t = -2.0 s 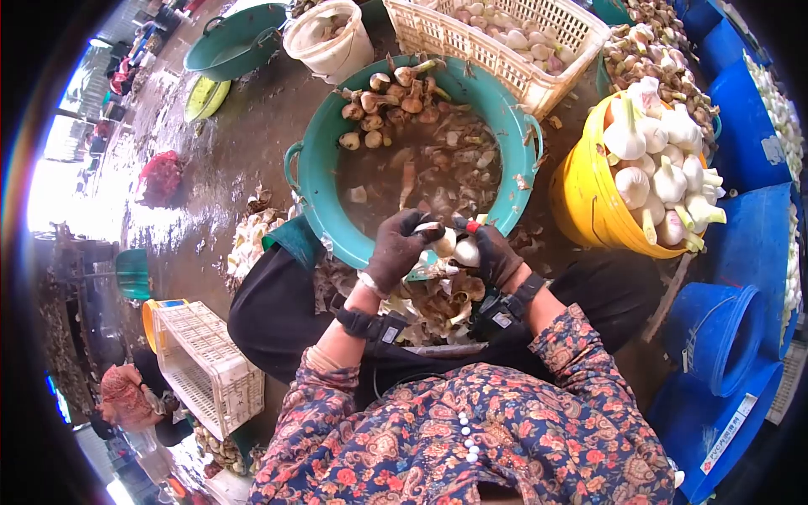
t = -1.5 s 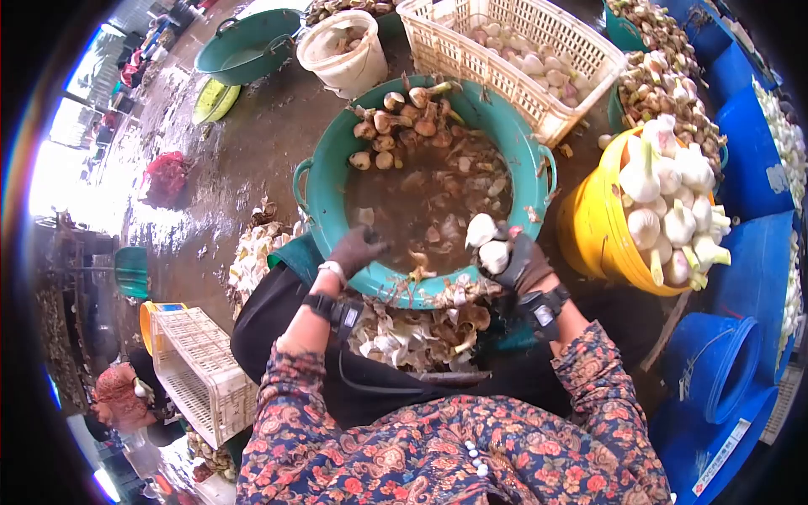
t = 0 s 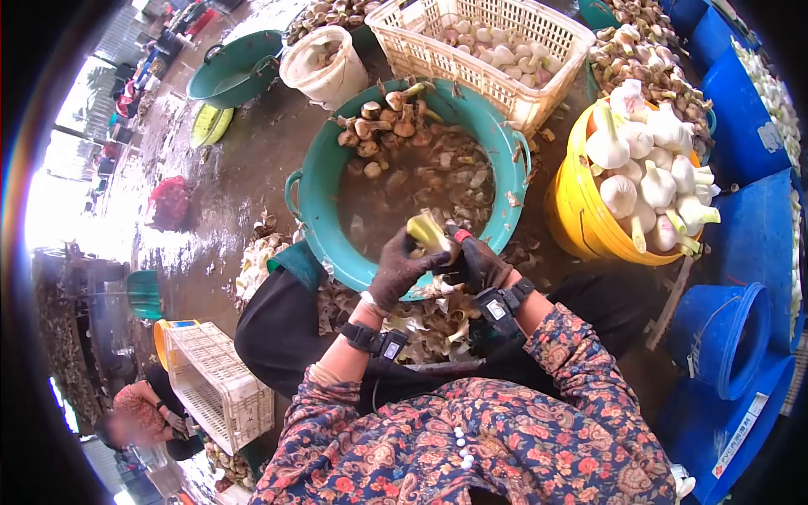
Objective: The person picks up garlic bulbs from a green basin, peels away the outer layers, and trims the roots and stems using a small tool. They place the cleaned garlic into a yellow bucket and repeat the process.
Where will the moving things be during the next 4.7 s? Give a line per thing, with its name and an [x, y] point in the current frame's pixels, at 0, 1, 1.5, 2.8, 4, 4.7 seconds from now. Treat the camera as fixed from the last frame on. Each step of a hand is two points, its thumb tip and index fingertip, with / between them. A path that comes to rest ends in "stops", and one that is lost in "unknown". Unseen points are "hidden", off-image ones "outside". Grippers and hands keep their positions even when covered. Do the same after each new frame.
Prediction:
small knife with red band: [458, 236] [470, 223] [478, 216] [451, 231] [442, 244] [456, 235]
garlic bulb with stem: [433, 240] [442, 229] [453, 222] hidden hidden hidden
garlic bulb with stem: hidden hidden hidden [430, 237] [415, 246] [437, 250]
left hand: [443, 254]/[432, 225] [409, 279]/[416, 271] [401, 279]/[387, 279] [444, 256]/[431, 230] [401, 240]/[409, 237] [377, 207]/[358, 201]
right hand: [453, 219]/[434, 244] [456, 216]/[449, 214] [472, 205]/[452, 207] [443, 221]/[442, 232] [431, 237]/[430, 229] [444, 231]/[437, 238]

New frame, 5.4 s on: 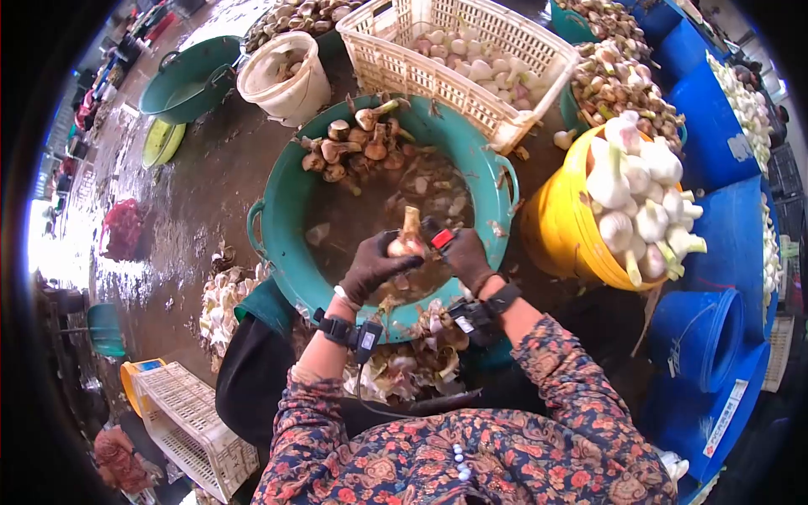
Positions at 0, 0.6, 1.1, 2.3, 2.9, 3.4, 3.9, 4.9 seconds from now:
small knife with red band: [438, 236] [478, 277] [447, 312] [496, 264] [488, 267] [463, 281] [471, 276] [650, 300]
large garlic bulb with stem: [407, 246] [430, 274] [421, 294] [464, 267] [451, 272] [423, 296] [444, 293] [642, 243]
left hand: [419, 260]/[410, 240] [443, 310]/[435, 273] [426, 305]/[424, 298] [338, 337]/[342, 331] [442, 332]/[438, 321] [456, 338]/[440, 289] [467, 350]/[461, 365] [347, 187]/[329, 192]
right hand: [428, 234]/[441, 245] [465, 268]/[450, 285] [435, 314]/[429, 298] [478, 267]/[465, 263] [477, 264]/[451, 268] [459, 284]/[438, 291] [466, 275]/[464, 278] [633, 273]/[670, 228]

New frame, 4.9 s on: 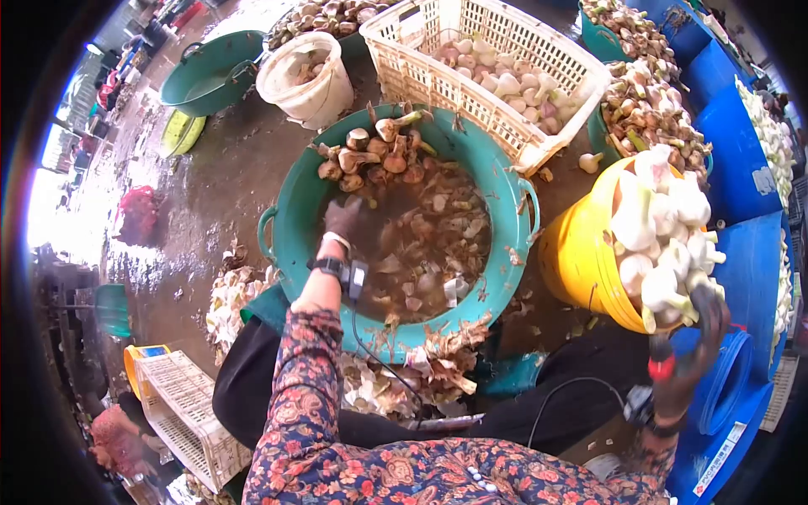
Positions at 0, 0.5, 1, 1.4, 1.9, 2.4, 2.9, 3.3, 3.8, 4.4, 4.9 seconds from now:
small knife with red band: [660, 365] [473, 296] [478, 314] [471, 307] [460, 346] [492, 294] [470, 293] [454, 293] [453, 302] [471, 295] [462, 302]
garlic bulb with stem: hidden [418, 262] [448, 314] [445, 312] [440, 326] [472, 304] [496, 209] hidden hidden hidden hidden
garlic bulb with stem: hidden hidden hidden hidden hidden hidden hidden [392, 263] [433, 306] [436, 302] [447, 319]
left hand: [363, 200]/[344, 202] [425, 269]/[421, 253] [461, 337]/[453, 306] [461, 340]/[445, 291] [430, 337]/[427, 314] [375, 443]/[387, 428] [351, 253]/[340, 232] [395, 262]/[394, 253] [445, 333]/[435, 294] [420, 315]/[437, 300] [433, 330]/[434, 311]
right hand: [648, 336]/[693, 290] [466, 286]/[461, 291] [471, 301]/[466, 313] [466, 297]/[450, 313] [444, 352]/[439, 310] [490, 286]/[467, 292] [536, 241]/[496, 236] [447, 285]/[444, 283] [448, 292]/[449, 300] [462, 281]/[447, 297] [437, 319]/[436, 319]

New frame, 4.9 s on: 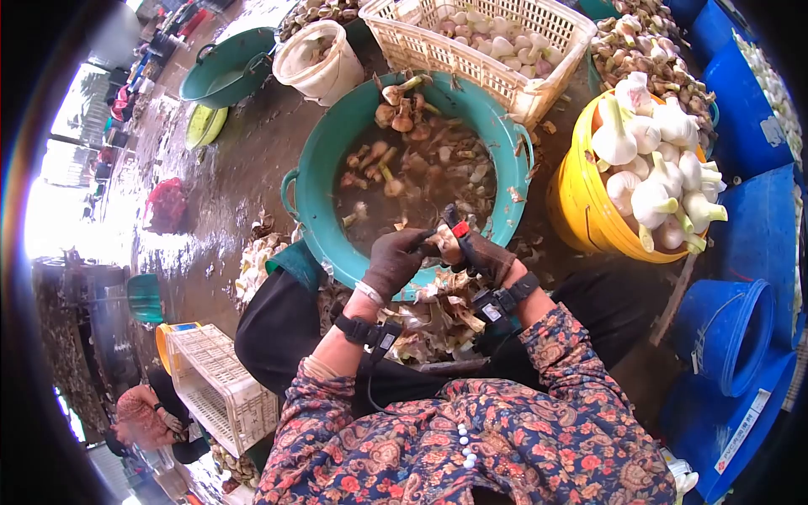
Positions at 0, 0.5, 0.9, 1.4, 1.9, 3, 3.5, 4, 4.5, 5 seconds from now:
small knife with red band: [458, 227] [452, 261] [437, 254] [466, 219] [479, 213] [468, 231] [468, 227] [472, 202] [447, 218] [462, 214]
garlic bulb with stem: [446, 244] [426, 240] [417, 239] [437, 227] [454, 226] [440, 228] [442, 233] hidden hidden hidden
large garlic bulb with stem: [393, 187] [393, 187] [393, 187] [393, 187] [393, 187] [393, 187] [393, 187] [406, 184] [432, 224] [444, 234]
left hand: [432, 253]/[433, 235] [417, 249]/[416, 228] [404, 236]/[408, 228] [427, 292]/[417, 261] [435, 320]/[434, 313] [442, 243]/[432, 234] [409, 239]/[395, 251] [415, 196]/[410, 186] [441, 241]/[430, 204] [436, 236]/[412, 197]
right hand: [435, 242]/[437, 246] [432, 268]/[418, 222] [424, 248]/[420, 233] [454, 207]/[451, 209] [467, 205]/[461, 210] [461, 222]/[452, 236] [467, 213]/[455, 223] [463, 197]/[461, 206] [442, 208]/[451, 219] [455, 201]/[433, 225]

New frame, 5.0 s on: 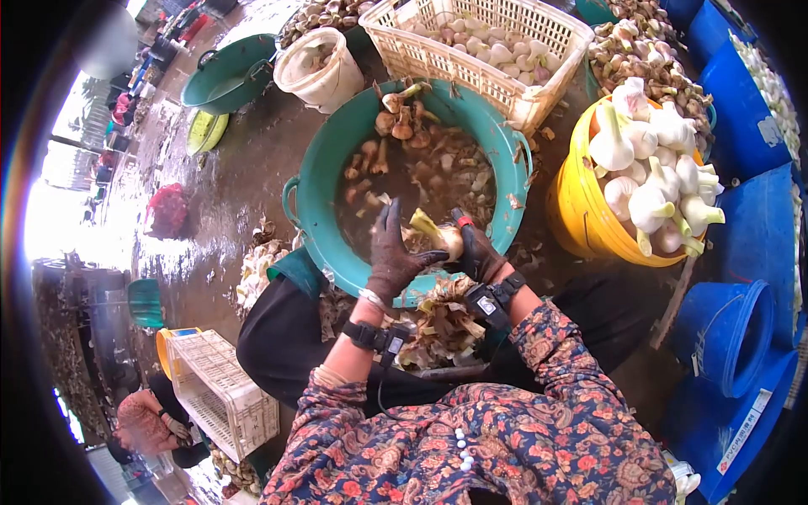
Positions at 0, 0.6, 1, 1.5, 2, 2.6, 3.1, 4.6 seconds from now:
small knife with red band: [462, 221] [445, 239] [429, 255] [482, 216] [474, 227] [465, 225] [456, 223] [452, 240]
large garlic bulb with stem: [444, 241] [417, 242] [402, 240] [459, 225] [453, 237] [445, 228] [446, 243] [664, 149]
left hand: [436, 243]/[413, 205] [406, 238]/[411, 231] [391, 233]/[405, 230] [385, 291]/[391, 271] [411, 275]/[411, 265] [409, 237]/[420, 238] [428, 258]/[428, 264] [443, 236]/[442, 229]
right hand: [454, 208]/[433, 232] [428, 228]/[426, 229] [418, 247]/[419, 239] [477, 209]/[453, 212] [466, 218]/[450, 218] [457, 216]/[434, 219] [446, 216]/[442, 223] [442, 234]/[457, 218]

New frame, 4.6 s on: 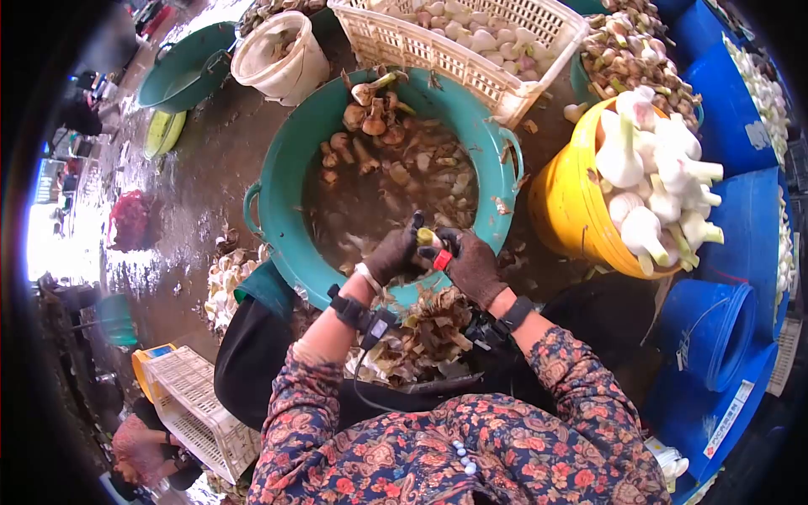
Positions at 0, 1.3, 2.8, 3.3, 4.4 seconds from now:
small knife with red band: [439, 258] [440, 282] [444, 268] [484, 249] [471, 247]
garlic bulb with stem: [425, 245] [436, 273] [432, 286] [448, 260] [440, 265]
left hand: [426, 249]/[424, 239] [424, 284]/[420, 273] [425, 289]/[406, 257] [415, 319]/[423, 296] [416, 320]/[415, 311]
right hand: [428, 252]/[443, 232] [427, 280]/[431, 270] [429, 266]/[424, 273] [461, 256]/[442, 250] [456, 241]/[442, 258]

